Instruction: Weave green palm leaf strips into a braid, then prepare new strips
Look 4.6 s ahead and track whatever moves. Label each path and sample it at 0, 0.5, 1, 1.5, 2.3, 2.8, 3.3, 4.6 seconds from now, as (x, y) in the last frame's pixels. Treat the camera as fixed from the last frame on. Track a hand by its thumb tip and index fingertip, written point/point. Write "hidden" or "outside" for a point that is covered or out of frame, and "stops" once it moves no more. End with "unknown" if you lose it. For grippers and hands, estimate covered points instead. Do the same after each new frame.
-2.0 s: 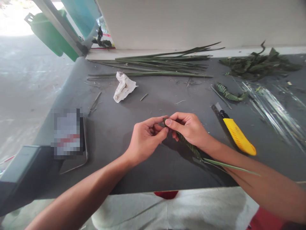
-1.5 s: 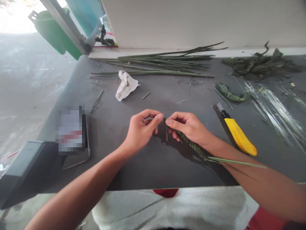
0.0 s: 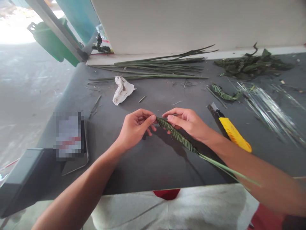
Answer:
green palm leaf braid with long loose ends: (177, 135) (175, 135) (177, 138) (178, 136) (182, 139) (185, 134) (184, 136) (182, 138)
left hand: (159, 117)/(155, 118) (158, 115)/(154, 118) (160, 119)/(158, 122) (165, 124)/(162, 129) (166, 129)/(163, 134) (163, 127)/(163, 125) (163, 129)/(165, 117) (159, 123)/(159, 120)
right hand: (165, 118)/(163, 118) (163, 122)/(163, 119) (161, 126)/(161, 123) (163, 119)/(163, 122) (162, 121)/(165, 128) (171, 111)/(170, 119) (170, 113)/(170, 122) (162, 127)/(165, 128)

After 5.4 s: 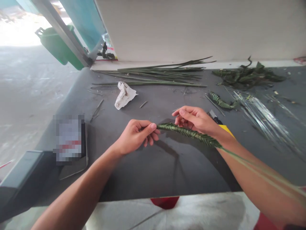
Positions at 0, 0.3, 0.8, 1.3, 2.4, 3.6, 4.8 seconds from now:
green palm leaf braid with long loose ends: (188, 132) (182, 115) (180, 119) (178, 121) (178, 122) (180, 124) (176, 120)
left hand: (160, 125)/(159, 135) (160, 121)/(162, 129) (169, 133)/(167, 143) (167, 134)/(167, 139) (162, 132)/(161, 125) (161, 130)/(162, 126) (160, 135)/(165, 142)
right hand: (178, 111)/(173, 117) (170, 123)/(167, 122) (167, 127)/(166, 127) (165, 131)/(164, 127) (166, 132)/(166, 126) (167, 130)/(167, 125) (164, 135)/(166, 132)

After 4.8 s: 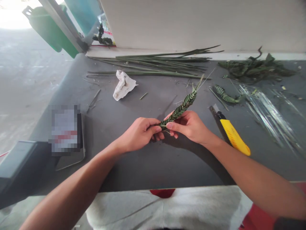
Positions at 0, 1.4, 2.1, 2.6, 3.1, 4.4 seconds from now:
green palm leaf braid with long loose ends: (177, 112) (180, 115) (171, 103) (172, 101) (167, 99) (165, 100)
left hand: (161, 128)/(165, 135) (157, 128)/(159, 137) (170, 125)/(165, 132) (163, 122)/(163, 127) (165, 125)/(168, 114) (172, 124)/(166, 116)
right hand: (165, 128)/(167, 126) (161, 133)/(165, 128) (162, 127)/(166, 126) (163, 124)/(166, 123) (164, 123)/(165, 124) (166, 121)/(171, 126)

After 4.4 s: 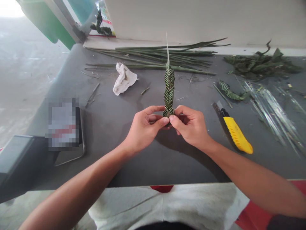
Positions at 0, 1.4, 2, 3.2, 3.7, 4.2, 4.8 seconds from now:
green palm leaf braid with long loose ends: (169, 95) (170, 94) (170, 94) (180, 107) (180, 107) stops
left hand: (175, 120)/(168, 112) (175, 119)/(159, 121) (174, 118)/(158, 119) (161, 116)/(154, 98) (155, 95)/(159, 115) (163, 109)/(162, 118) (166, 118)/(164, 126)
right hand: (169, 117)/(173, 123) (166, 118)/(171, 122) (166, 116)/(171, 122) (174, 110)/(172, 104) (174, 111)/(172, 106) (173, 112)/(172, 107) (173, 116)/(173, 110)

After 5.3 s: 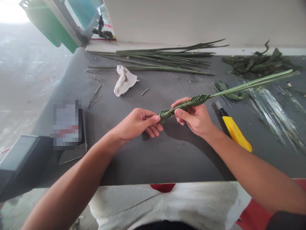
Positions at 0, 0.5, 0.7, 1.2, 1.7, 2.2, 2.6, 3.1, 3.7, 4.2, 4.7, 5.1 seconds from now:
green palm leaf braid with long loose ends: (181, 106) (180, 106) (180, 104) (182, 106) (184, 105) (185, 106) (183, 106) (185, 108) (185, 105) (177, 108) (173, 107) (171, 114)
left hand: (167, 118)/(161, 129) (166, 119)/(161, 127) (165, 117)/(161, 125) (165, 117)/(163, 125) (165, 116)/(164, 125) (167, 116)/(165, 121) (167, 116)/(165, 121) (170, 117)/(165, 121) (169, 116)/(163, 121) (166, 115)/(164, 116) (161, 114)/(160, 103) (163, 118)/(164, 114)
right hand: (174, 112)/(174, 108) (175, 110)/(175, 107) (171, 114)/(169, 106) (166, 117)/(170, 106) (169, 113)/(174, 106) (169, 115)/(173, 109) (168, 114)/(173, 108) (166, 118)/(171, 111) (169, 115)/(169, 109) (173, 111)/(167, 106) (174, 111)/(176, 104) (167, 120)/(170, 111)

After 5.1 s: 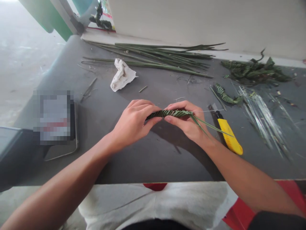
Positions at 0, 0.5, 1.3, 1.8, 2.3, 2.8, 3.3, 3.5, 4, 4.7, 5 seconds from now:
green palm leaf braid with long loose ends: (168, 113) (168, 111) (167, 112) (166, 111) (166, 111) (166, 109) (168, 109) (167, 108) (166, 107) (166, 105) (167, 104)
left hand: (160, 117)/(161, 113) (159, 116)/(158, 114) (158, 117)/(158, 110) (159, 116)/(158, 112) (158, 115)/(156, 112) (159, 115)/(157, 112) (158, 116)/(158, 112) (159, 117)/(157, 111) (156, 113)/(158, 108) (144, 93)/(145, 91) (139, 86)/(142, 95)
right hand: (164, 119)/(168, 111) (165, 115)/(169, 108) (164, 117)/(168, 109) (165, 116)/(169, 109) (166, 115)/(169, 108) (167, 113)/(170, 107) (168, 112)/(171, 106) (169, 111)/(171, 106) (171, 108)/(173, 104) (174, 103)/(177, 102) (178, 99)/(183, 104)

